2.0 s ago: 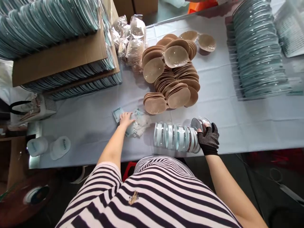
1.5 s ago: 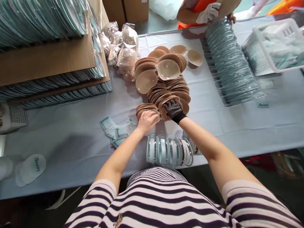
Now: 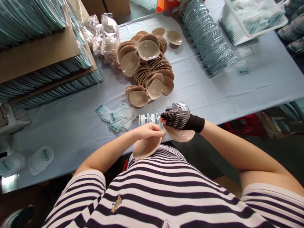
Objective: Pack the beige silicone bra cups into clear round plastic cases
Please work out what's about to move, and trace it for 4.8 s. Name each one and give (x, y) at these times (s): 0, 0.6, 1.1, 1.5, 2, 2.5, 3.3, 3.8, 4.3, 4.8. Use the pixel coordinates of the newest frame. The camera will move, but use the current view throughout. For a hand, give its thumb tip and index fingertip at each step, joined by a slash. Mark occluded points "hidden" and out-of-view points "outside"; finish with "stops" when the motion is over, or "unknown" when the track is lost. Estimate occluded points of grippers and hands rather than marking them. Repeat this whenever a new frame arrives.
beige silicone bra cup pair: (163, 138) (151, 143) (146, 140) (128, 144) (124, 130) (140, 115) (154, 117) (156, 118) (156, 121) (186, 134)
small white and teal sachet: hidden hidden hidden (119, 112) (116, 109) (140, 124) (161, 123) (156, 121) (152, 124) hidden
left hand: (166, 136)/(162, 140) (155, 141)/(161, 134) (133, 125)/(136, 121) (123, 137)/(129, 134) (114, 126)/(120, 125) (125, 116)/(137, 115) (144, 113)/(151, 111) (149, 114)/(159, 113) (155, 124)/(156, 122) (168, 127)/(169, 127)
right hand: (163, 123)/(162, 124) (165, 128)/(167, 130) (139, 128)/(130, 122) (123, 115)/(120, 111) (117, 111)/(120, 111) (140, 121)/(142, 120) (169, 127)/(167, 126) (163, 118)/(162, 115) (159, 130)/(157, 125) (187, 141)/(193, 135)

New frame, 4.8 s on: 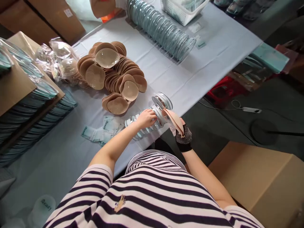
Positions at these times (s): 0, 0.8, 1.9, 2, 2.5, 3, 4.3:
beige silicone bra cup pair: (174, 120) (161, 130) (159, 124) (159, 123) (159, 121) (159, 123) hidden
left hand: (156, 120)/(157, 120) (154, 127)/(153, 124) (155, 130)/(155, 128) (155, 128)/(155, 126) (156, 130)/(155, 128) (156, 126)/(157, 125) (159, 119)/(160, 112)
right hand: (176, 126)/(180, 118) (164, 136)/(165, 126) (160, 124)/(163, 120) (162, 126)/(163, 123) (162, 123)/(162, 121) (160, 126)/(161, 126) (161, 118)/(163, 110)

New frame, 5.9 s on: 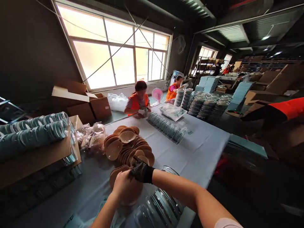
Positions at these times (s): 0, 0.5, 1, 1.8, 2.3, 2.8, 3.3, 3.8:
beige silicone bra cup pair: hidden (146, 223) outside outside outside outside outside outside

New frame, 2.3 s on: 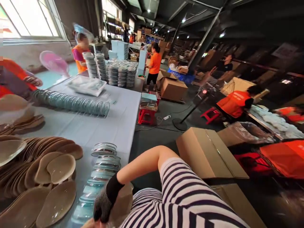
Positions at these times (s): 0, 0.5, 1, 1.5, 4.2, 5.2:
beige silicone bra cup pair: (119, 209) (110, 225) outside outside (67, 206) (113, 179)
right hand: (101, 220)/(102, 226) (110, 219)/(112, 218) outside outside (75, 205)/(74, 198) (119, 179)/(116, 171)

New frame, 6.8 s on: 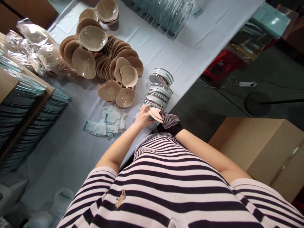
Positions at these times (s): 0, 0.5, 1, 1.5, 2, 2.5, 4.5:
beige silicone bra cup pair: (119, 84) (119, 84) (119, 84) (119, 84) (119, 84) (119, 84) (148, 131)
row of clear round plastic cases: (155, 106) (154, 105) (155, 106) (155, 104) (154, 103) (152, 101) (147, 102)
left hand: (154, 120)/(155, 115) (155, 121)/(155, 118) (157, 120)/(155, 119) (159, 120)/(155, 119) (158, 115)/(154, 113) (133, 107)/(136, 106) (138, 126)/(143, 125)
right hand: (159, 119)/(158, 111) (160, 116)/(159, 112) (157, 119)/(158, 115) (158, 115)/(158, 114) (158, 118)/(156, 114) (159, 107)/(156, 103) (145, 121)/(148, 120)

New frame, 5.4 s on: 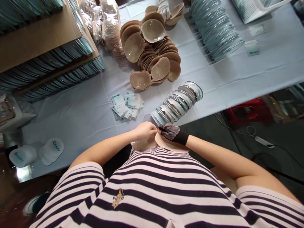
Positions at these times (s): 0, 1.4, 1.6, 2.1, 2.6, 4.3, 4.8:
beige silicone bra cup pair: (158, 141) (160, 135) (160, 135) (151, 138) (149, 139) (142, 109) (156, 107)
small white and teal sachet: hidden hidden hidden hidden hidden (142, 109) (152, 110)
left hand: (156, 130)/(157, 134) (158, 131)/(158, 133) (161, 131)/(157, 132) (155, 136)/(161, 132) (148, 122)/(150, 123) (136, 104)/(142, 103) (155, 105)/(154, 104)
right hand: (159, 128)/(159, 130) (164, 120)/(163, 121) (161, 128)/(161, 129) (166, 124)/(166, 124) (141, 130)/(135, 122) (147, 108)/(149, 107) unknown

